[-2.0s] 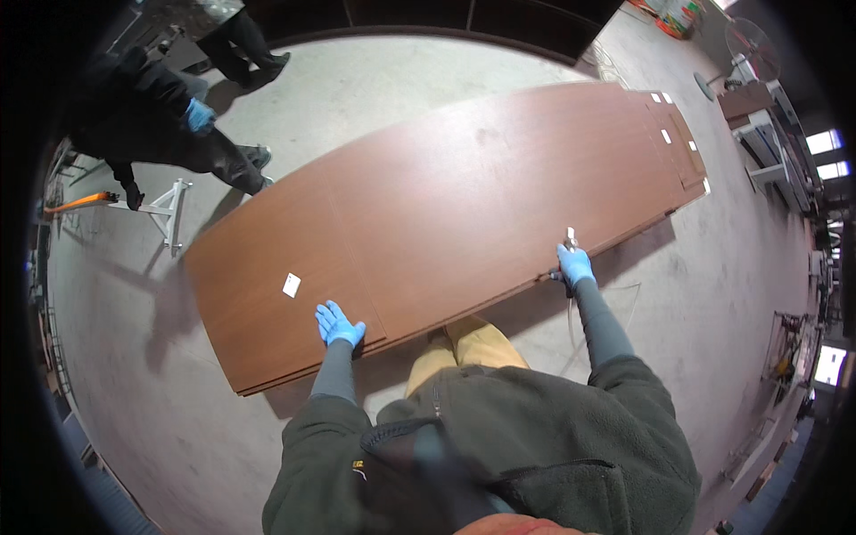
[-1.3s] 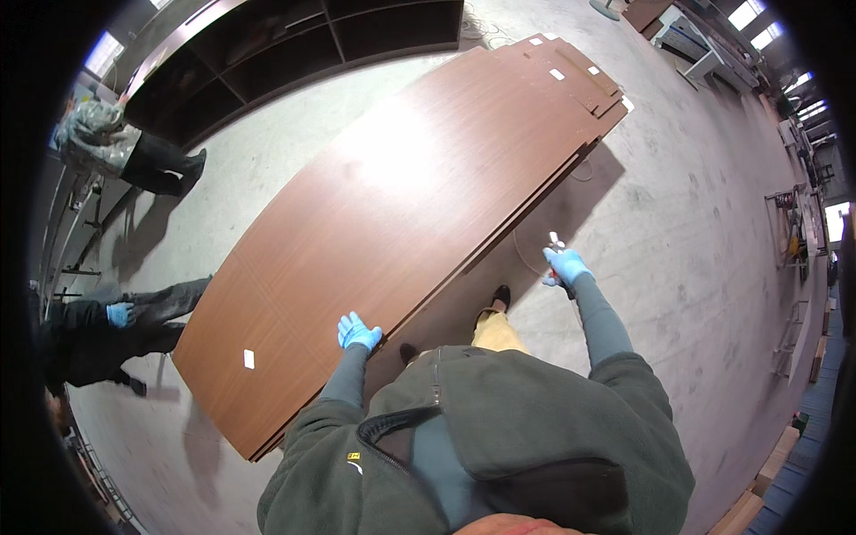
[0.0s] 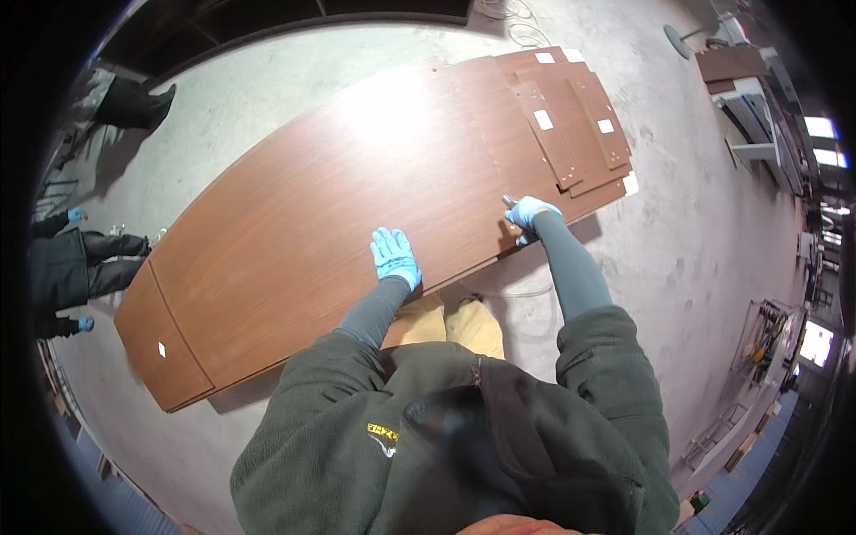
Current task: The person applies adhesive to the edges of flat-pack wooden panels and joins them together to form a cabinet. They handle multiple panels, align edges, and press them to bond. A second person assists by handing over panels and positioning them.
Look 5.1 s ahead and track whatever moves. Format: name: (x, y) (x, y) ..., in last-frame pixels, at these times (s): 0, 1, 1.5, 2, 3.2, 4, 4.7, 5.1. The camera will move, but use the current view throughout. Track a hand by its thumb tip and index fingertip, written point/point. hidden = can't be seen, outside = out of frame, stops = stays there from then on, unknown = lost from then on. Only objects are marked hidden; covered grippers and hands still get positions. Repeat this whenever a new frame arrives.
air blow gun with orange lever and hose: (514, 209) (286, 213) (265, 237) (426, 163) (488, 156) (465, 146) stops
narrow brown drilled panel with white label: (547, 130) (547, 130) (547, 130) (547, 130) (526, 139) (532, 139) (540, 128) (535, 128)
left hand: (417, 269)/(395, 229) (409, 268)/(396, 248) (408, 256)/(398, 238) (410, 227)/(407, 222) (501, 177)/(494, 183) (483, 165)/(482, 176) stops
right hand: (514, 218)/(506, 201) (284, 209)/(291, 214) (264, 238)/(279, 242) (407, 166)/(407, 178) (532, 109)/(543, 105) (538, 92)/(538, 100) (598, 197)/(599, 184) (544, 164)/(554, 140)

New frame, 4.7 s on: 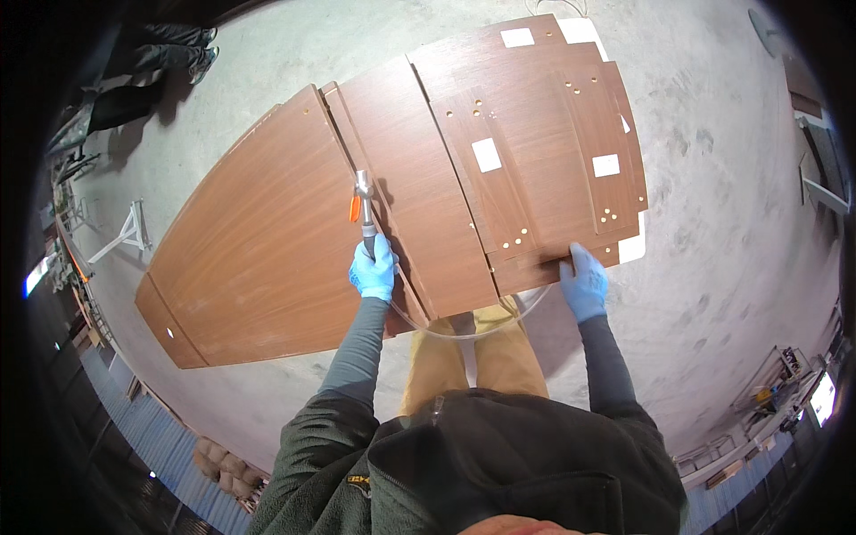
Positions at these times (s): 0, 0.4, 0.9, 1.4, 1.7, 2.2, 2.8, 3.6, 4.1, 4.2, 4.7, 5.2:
air blow gun with orange lever and hose: (365, 206) (364, 205) (363, 204) (354, 214) (419, 241) (498, 317) (490, 325) (493, 307) (509, 302) (512, 301) (529, 295) hidden
narrow brown drilled panel with white label: (491, 166) (482, 166) (479, 166) (503, 197) (501, 201) (486, 202) (488, 199) (478, 198) (477, 190) stops
left hand: (382, 235)/(385, 246) (381, 233)/(383, 245) (382, 231)/(381, 245) (373, 238)/(374, 250) (423, 275)/(423, 271) (464, 319)/(468, 307) (466, 327)/(468, 313) (492, 307)/(491, 304) (501, 308)/(504, 298) (505, 305)/(509, 298) (517, 310)/(513, 306) (513, 310)/(509, 302)
right hand: (565, 270)/(573, 251) (487, 222)/(510, 186) (481, 223)/(503, 188) (510, 251)/(537, 225) (523, 266)/(550, 255) (512, 269)/(522, 258) (519, 265)/(527, 252) (511, 267)/(512, 269) (503, 265)/(509, 268) (502, 262)/(507, 267) (482, 207)/(497, 196) (484, 189)/(488, 182)

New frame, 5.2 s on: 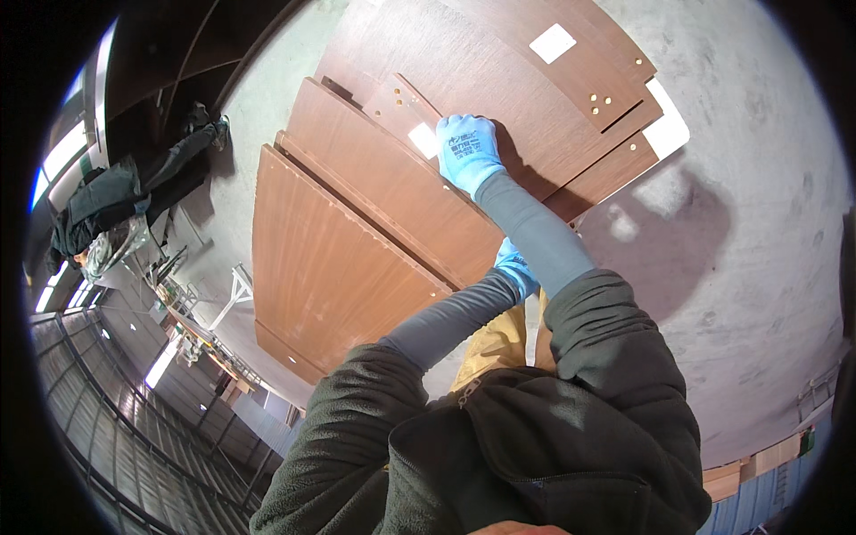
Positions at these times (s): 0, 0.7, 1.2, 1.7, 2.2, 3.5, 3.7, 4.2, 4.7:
air blow gun with orange lever and hose: hidden hidden hidden hidden (560, 245) hidden hidden hidden (480, 287)
narrow brown drilled panel with white label: (436, 148) (425, 146) (414, 147) (420, 150) stops
narrow brown drilled panel with white label: (547, 37) (547, 37) (547, 37) (547, 37) (549, 43) (405, 225) (398, 231) (378, 228) (367, 230)
left hand: (553, 259)/(551, 249) (547, 231)/(550, 225) (546, 239)/(549, 234) (551, 243)/(550, 230) (527, 271)/(522, 265) (483, 285)/(484, 274) (478, 297)/(481, 296) (478, 295)/(484, 287) (471, 307)/(471, 305)
right hand: (450, 145)/(452, 136) (421, 126)/(411, 91) (409, 131)/(395, 108) (417, 144)/(419, 137) (506, 68)/(536, 7) (429, 259)/(436, 213) (426, 245)/(428, 213) (413, 245)/(407, 234) (411, 240)/(409, 228)

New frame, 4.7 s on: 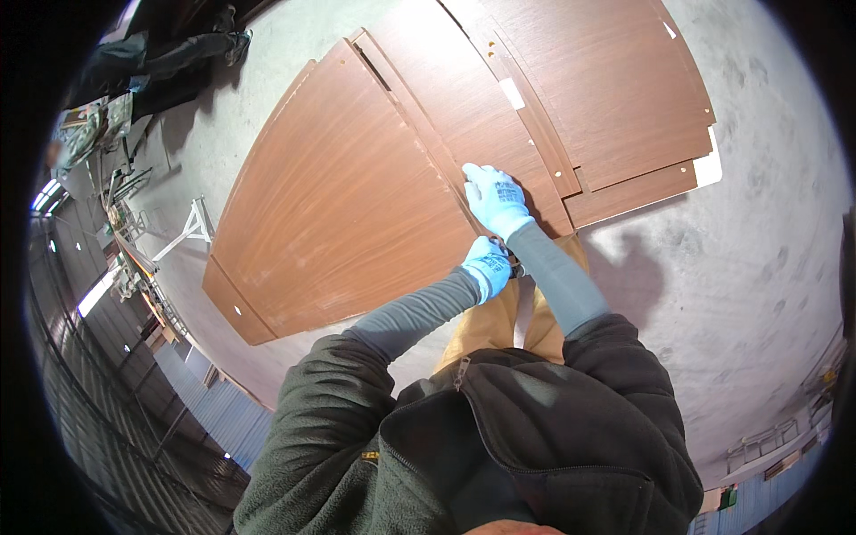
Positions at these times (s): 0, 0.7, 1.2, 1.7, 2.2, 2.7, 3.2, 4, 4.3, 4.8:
air blow gun with orange lever and hose: (510, 257) (536, 211) (565, 236) (549, 279) (637, 266) (609, 258) (619, 264) (619, 268) (614, 263) (603, 274)
left hand: (496, 276)/(494, 274) (543, 272)/(538, 289) (569, 304)/(565, 317) (521, 374)/(529, 364) (400, 345)/(406, 344) (422, 339)/(432, 343) (425, 341)/(435, 344) (431, 337)/(441, 339) stops
right hand: (471, 183)/(469, 172) (533, 248)/(541, 216) (554, 231)/(541, 228) (533, 280)/(524, 252) (626, 264)/(624, 257) (590, 262)/(587, 254) (602, 270)/(598, 256) (606, 271)/(596, 265) (602, 265)/(594, 262) (593, 266)/(591, 278)

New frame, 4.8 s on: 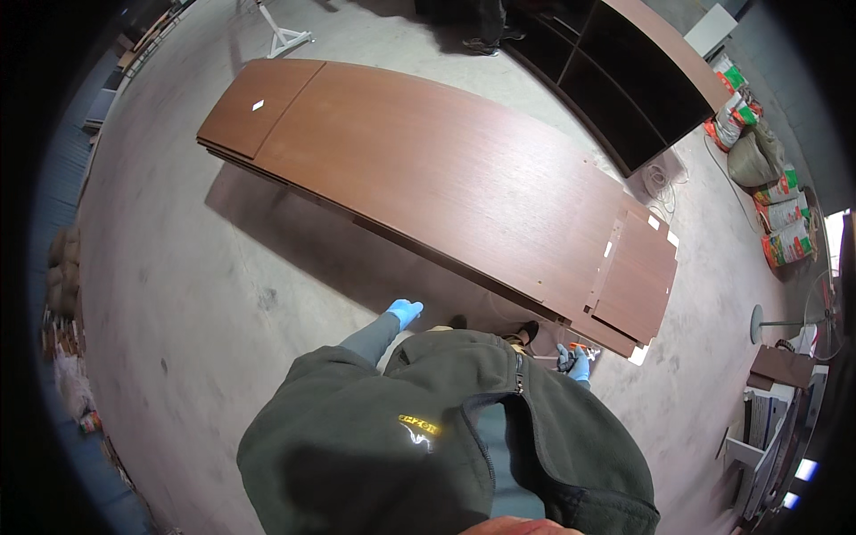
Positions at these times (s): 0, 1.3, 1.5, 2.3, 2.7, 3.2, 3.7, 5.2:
air blow gun with orange lever and hose: (580, 350) (504, 278) (488, 259) (398, 205) (318, 187) (269, 171) (285, 86) (223, 128)
left hand: (421, 307)/(416, 316) (496, 238)/(514, 252) (438, 234)/(447, 248) (336, 235)/(340, 245) (311, 226)/(313, 237) (256, 220)/(257, 231) (237, 151)/(230, 143) (236, 154)/(235, 144)
right hand: (578, 343)/(572, 349) (506, 261)/(492, 271) (489, 239)/(477, 251) (391, 193)/(391, 208) (316, 178)/(323, 194) (268, 162)/(279, 176) (280, 83)/(286, 96) (219, 122)/(230, 130)

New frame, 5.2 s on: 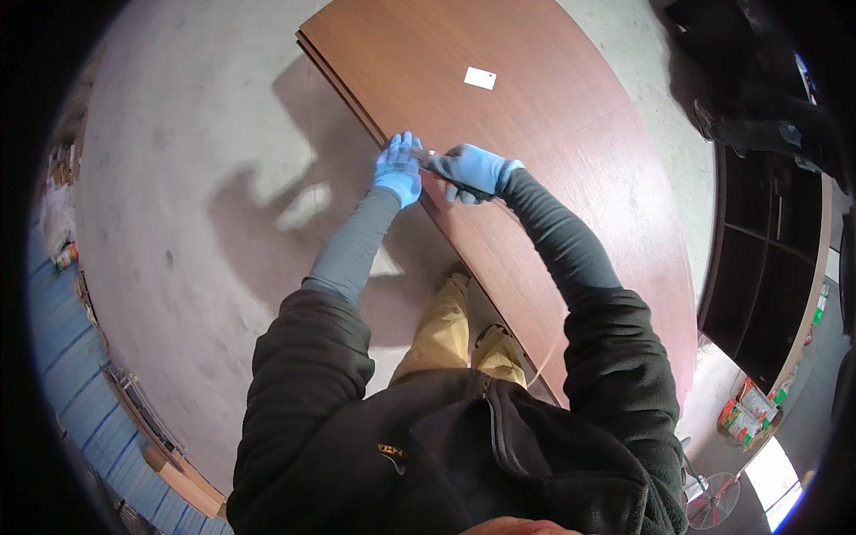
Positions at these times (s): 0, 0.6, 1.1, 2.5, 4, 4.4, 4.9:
air blow gun with orange lever and hose: (436, 165) (452, 86) (519, 24) (532, 116) (598, 320) (566, 373) (572, 431)
left hand: (416, 173)/(415, 142) (420, 178)/(413, 141) (440, 190)/(419, 145) (436, 196)/(415, 149) (456, 212)/(452, 174) (458, 307)/(458, 272) (494, 351)/(483, 330)
right hand: (435, 149)/(449, 176) (441, 64)/(454, 95) (506, 9)/(505, 23) (520, 108)/(517, 131) (612, 318)/(590, 319) (564, 371)/(557, 375) (575, 429)/(565, 430)

